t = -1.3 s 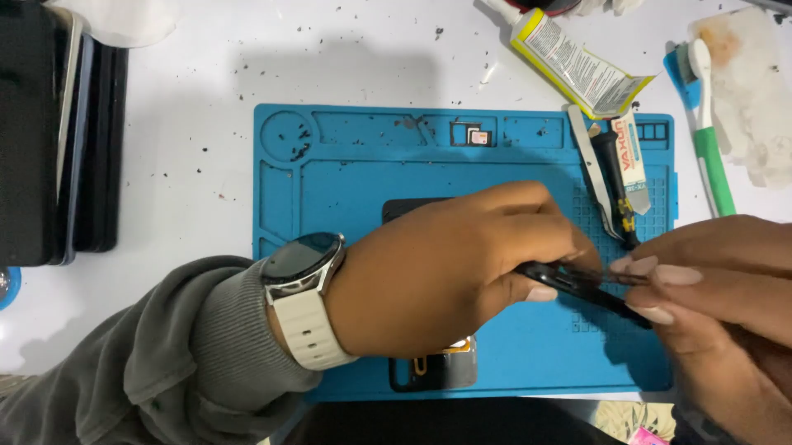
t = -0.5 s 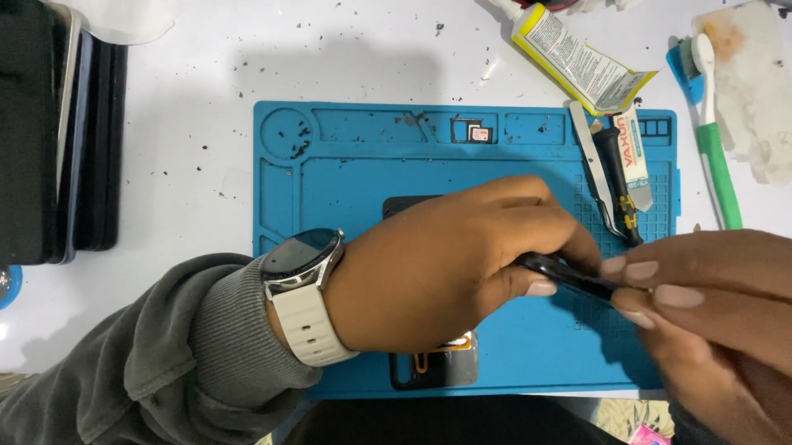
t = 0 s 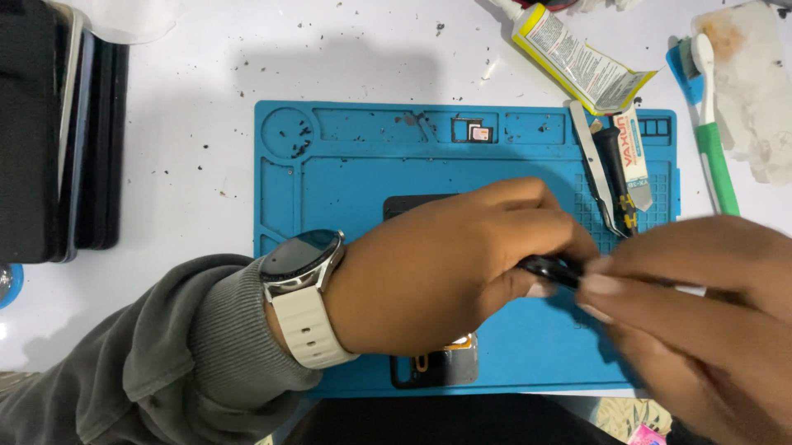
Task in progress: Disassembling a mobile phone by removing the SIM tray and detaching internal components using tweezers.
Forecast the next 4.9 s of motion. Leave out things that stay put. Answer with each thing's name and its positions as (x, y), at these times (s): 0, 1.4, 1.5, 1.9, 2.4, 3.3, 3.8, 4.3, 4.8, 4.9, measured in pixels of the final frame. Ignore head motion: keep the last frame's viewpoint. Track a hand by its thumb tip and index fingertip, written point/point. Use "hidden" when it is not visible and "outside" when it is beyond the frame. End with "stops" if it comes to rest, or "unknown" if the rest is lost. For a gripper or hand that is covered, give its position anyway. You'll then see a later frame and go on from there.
opened phone with exposed battery: (567, 274) (549, 286) (549, 290) (545, 296) stops
black smartphone: (22, 131) outside outside (426, 230) (449, 229) (430, 178) (435, 190) (459, 155) stops
small white and red SIM card: (480, 133) (480, 133) (480, 133) hidden hidden hidden (513, 162) (518, 176) (506, 190) (506, 189)
right hand: (611, 312)/(589, 278) (551, 236)/(552, 169) (546, 234)/(554, 168) (536, 228)/(547, 181) (503, 156)/(506, 157) (500, 140)/(499, 130) (519, 159)/(522, 176) (521, 178)/(519, 184) (506, 194)/(509, 190) (508, 192)/(507, 188)

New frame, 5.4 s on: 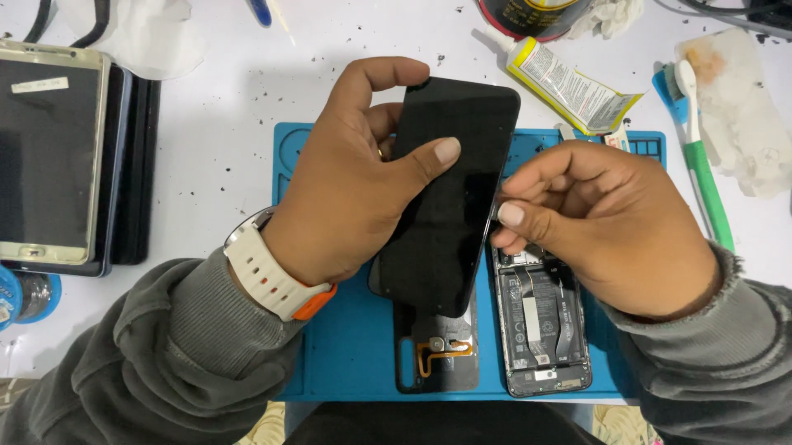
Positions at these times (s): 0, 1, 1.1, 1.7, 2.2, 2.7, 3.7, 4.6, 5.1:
black smartphone: (447, 197) (414, 170) (415, 170) (425, 197) (437, 211) (437, 204) (437, 206) (434, 224) (339, 167)
black SIM tray: hidden (474, 147) (474, 146) (493, 162) (512, 179) (516, 174) (508, 192) hidden hidden
left hand: (453, 147)/(423, 79) (415, 111)/(379, 55) (417, 114)/(382, 59) (448, 134)/(408, 81) (468, 159)/(429, 91) (467, 166)/(429, 89) (466, 181)/(439, 99) (468, 187)/(441, 109) (392, 171)/(335, 30)
right hand: (504, 212)/(504, 194) (482, 147)/(481, 135) (484, 148)/(485, 138) (510, 151)/(512, 115) (506, 194)/(526, 170) (510, 184)/(532, 169) (503, 201)/(520, 178) (498, 205)/(526, 182) (515, 182)/(526, 173)

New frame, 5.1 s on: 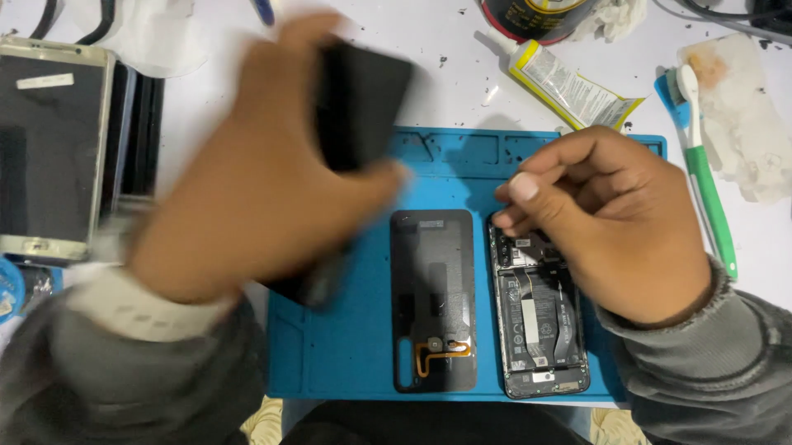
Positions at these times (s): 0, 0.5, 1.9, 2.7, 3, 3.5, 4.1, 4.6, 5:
opened phone with exposed battery: (537, 305) (537, 305) (537, 305) (545, 297) (545, 287) (550, 283) (552, 278) stops
phone back cover with orange flex cable: (433, 302) (433, 302) (435, 290) (433, 324) stops
black smartphone: (337, 167) (60, 72) (106, 149) (106, 149) (106, 149) hidden hidden hidden hidden
curved metal tweezers: hidden hidden (582, 165) (666, 169) (667, 167) (669, 176) (661, 171) (646, 176) (639, 178)
left hand: (391, 172)/(336, 30) (123, 80)/(21, 38) (421, 244)/(438, 203) (489, 313)/(516, 235) (482, 304)/(508, 235) (493, 293)/(507, 227) (487, 259)/(501, 230) stops
right hand: (513, 185)/(525, 176) (533, 153)/(536, 157) (571, 182)/(586, 167) (640, 176)/(706, 106) (630, 173)/(608, 196) (627, 178)/(602, 214) (625, 175)/(666, 147) (608, 180)/(599, 201) (607, 177)/(581, 224)

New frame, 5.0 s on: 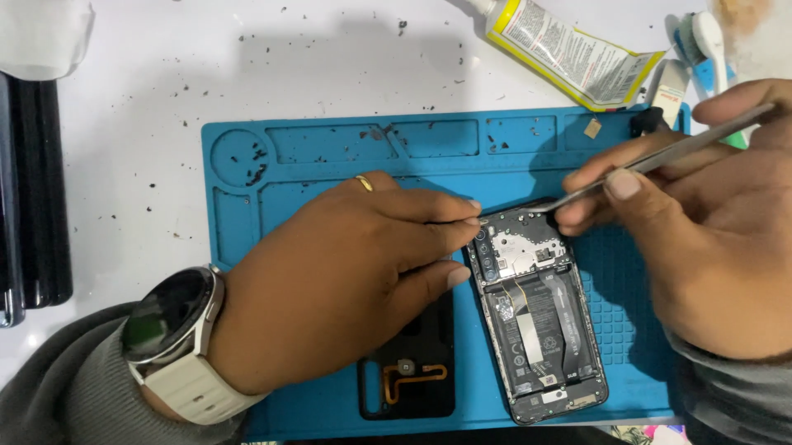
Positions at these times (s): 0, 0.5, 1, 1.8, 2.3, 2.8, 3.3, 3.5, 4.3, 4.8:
curved metal tweezers: (653, 161) (608, 183) (589, 193) (586, 190) (604, 184) (589, 179) (590, 172) (580, 175) (590, 166) (622, 161)
left hand: (459, 276)/(478, 232) (451, 264)/(453, 247) (446, 265)/(448, 247) (442, 271)/(444, 251) (439, 271)/(447, 251) (446, 263)/(437, 265) (439, 259)/(435, 266) (439, 258)/(443, 264) (440, 248)/(451, 253) (460, 216)/(451, 229)
right hand: (611, 162)/(581, 220) (562, 184)/(544, 215) (547, 197)/(529, 230) (541, 193)/(517, 230) (568, 178)/(602, 192) (553, 187)/(631, 152) (551, 186)/(627, 130) (547, 195)/(621, 118) (563, 179)/(631, 119) (626, 166)/(625, 150)

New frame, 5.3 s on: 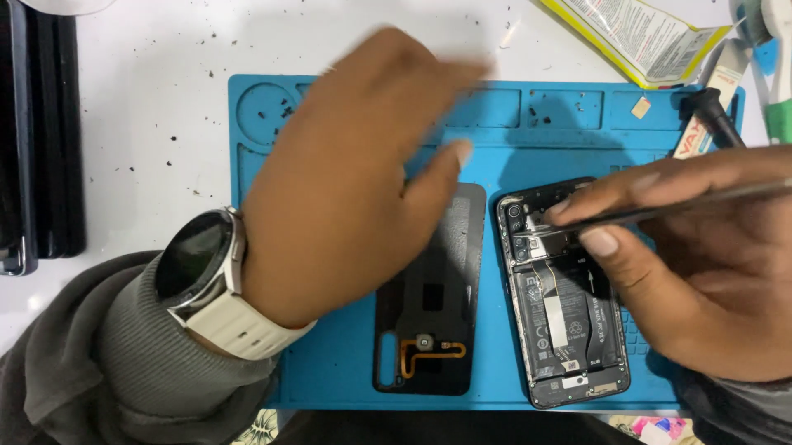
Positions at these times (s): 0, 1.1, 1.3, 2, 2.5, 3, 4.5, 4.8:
opened phone with exposed battery: (561, 294) (562, 296) (565, 297) (552, 298) (551, 299) (551, 301) (573, 307) (570, 306)
curved metal tweezers: (668, 206) (631, 244) (632, 242) (596, 305) (584, 301) (593, 311) (683, 180) (686, 180)
left hand: (458, 148)/(475, 77) (479, 200)/(457, 230) (479, 202)/(480, 222) (476, 207)/(460, 232) (473, 204)/(437, 240) (476, 204)/(434, 240) (486, 237)/(476, 255) (485, 222)/(481, 243)
right hand: (595, 233)/(641, 180) (579, 249)/(602, 218) (584, 253)/(598, 219) (553, 301)/(563, 288) (543, 294)/(561, 275) (548, 295)/(559, 280) (651, 170)/(690, 116) (654, 170)/(694, 111)

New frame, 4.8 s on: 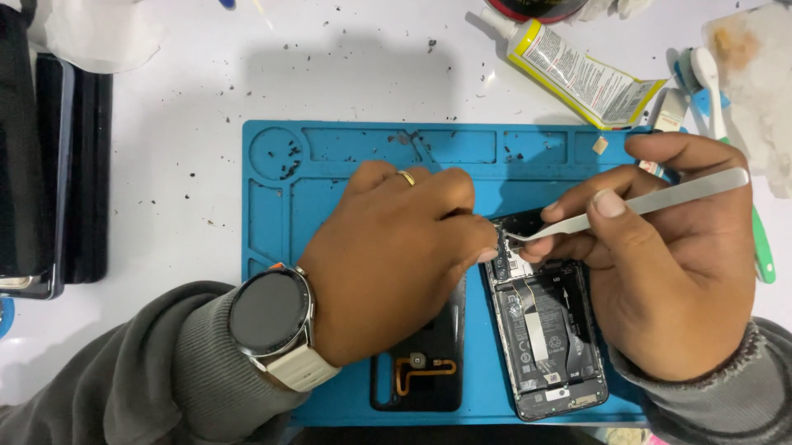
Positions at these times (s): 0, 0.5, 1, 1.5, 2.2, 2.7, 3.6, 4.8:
opened phone with exposed battery: (543, 315) (541, 314) (541, 314) (551, 320) (567, 361) (539, 282) (539, 291) (537, 290)
phone back cover with orange flex cable: (421, 340) (421, 340) (421, 340) (421, 340) (382, 356) (361, 363) (364, 369) (364, 369)
curved metal tweezers: (634, 206) (641, 204) (675, 209) (723, 232) (675, 210) (651, 199) (693, 217) (670, 205)
left hand: (470, 244)/(467, 262) (458, 241)/(465, 259) (455, 258)/(456, 294) (487, 314)/(474, 266) (440, 338)/(448, 264) (432, 334)/(436, 239) (434, 334)/(476, 277) (432, 335)/(478, 280)
right hand: (607, 198)/(637, 150) (614, 191)/(643, 149) (653, 196)/(655, 162) (539, 266)/(538, 197) (576, 259)/(595, 277) (628, 210)/(661, 251) (640, 230)/(629, 219) (632, 218)/(601, 212)

